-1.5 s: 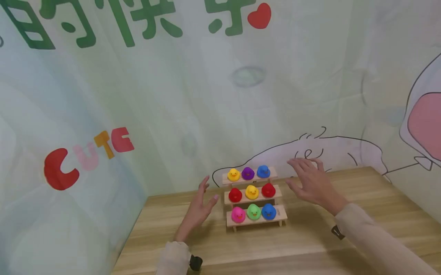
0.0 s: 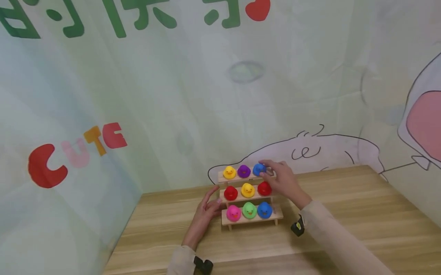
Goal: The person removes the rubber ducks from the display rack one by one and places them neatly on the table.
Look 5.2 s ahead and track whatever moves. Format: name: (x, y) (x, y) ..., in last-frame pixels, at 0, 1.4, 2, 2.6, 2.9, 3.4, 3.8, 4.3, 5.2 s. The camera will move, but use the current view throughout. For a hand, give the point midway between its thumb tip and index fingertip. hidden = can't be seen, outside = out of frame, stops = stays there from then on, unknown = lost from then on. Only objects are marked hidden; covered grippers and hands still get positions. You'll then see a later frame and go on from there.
blue rubber duck: (259, 170) (293, 185) (292, 187) stops
purple rubber duck: (244, 172) (244, 172) (244, 172) (244, 172) (244, 172) (244, 172) (246, 169) (257, 166) (293, 167)
right hand: (250, 168) (285, 182) (286, 186) (271, 173) (247, 170) (236, 168) (235, 168) (247, 165) (284, 167)

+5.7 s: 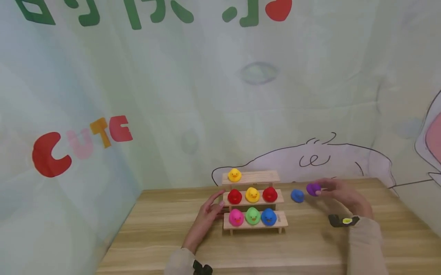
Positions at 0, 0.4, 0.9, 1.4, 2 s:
right hand: (303, 189) (302, 194) (301, 192) (304, 167) (286, 150)

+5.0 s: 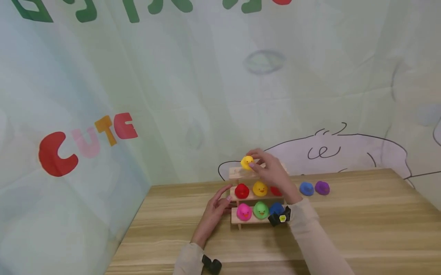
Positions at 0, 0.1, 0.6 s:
yellow rubber duck: (247, 163) (250, 161) (274, 158)
right hand: (239, 160) (243, 159) (267, 155)

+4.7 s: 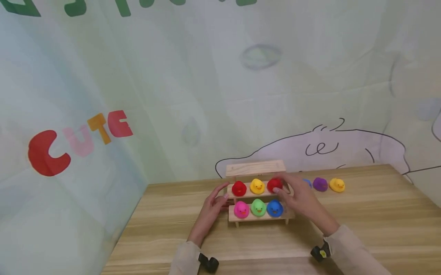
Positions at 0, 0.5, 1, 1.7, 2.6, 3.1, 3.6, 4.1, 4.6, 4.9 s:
red rubber duck: (275, 185) (288, 185) (309, 190) (312, 200) stops
yellow rubber duck: (257, 186) (257, 186) (257, 186) (257, 186) (257, 186) (257, 186) (257, 186) (258, 187) (270, 185) (289, 186)
right hand: (264, 183) (278, 183) (301, 188) (304, 199) (299, 194) (267, 188) (250, 184) (248, 184) (261, 183) (282, 183)

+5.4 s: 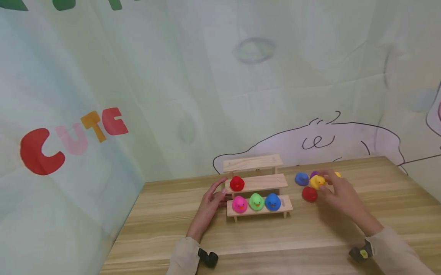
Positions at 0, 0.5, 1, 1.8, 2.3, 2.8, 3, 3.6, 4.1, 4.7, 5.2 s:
yellow rubber duck: (317, 182) (323, 190) stops
red rubber duck: (237, 183) (237, 183) (237, 183) (237, 183) (237, 183) (237, 183) (237, 183) (249, 177) (293, 172) (336, 181) (340, 191)
right hand: (308, 180) (316, 188) (316, 188) (273, 167) (234, 178) (226, 181) (226, 181) (241, 176) (285, 171) (327, 179) (335, 188)

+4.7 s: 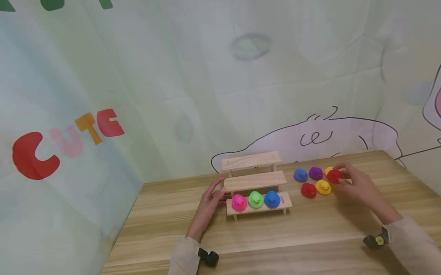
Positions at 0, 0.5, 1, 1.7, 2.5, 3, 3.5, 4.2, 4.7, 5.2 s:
red rubber duck: (335, 176) (339, 186) stops
blue rubber duck: (271, 199) (271, 199) (271, 199) (271, 199) (272, 200) (287, 198) (311, 203) (315, 205) (316, 201) (316, 201)
right hand: (325, 175) (333, 184) (328, 180) (272, 191) (260, 198) (275, 194) (298, 201) (304, 203) (285, 191) (253, 190)

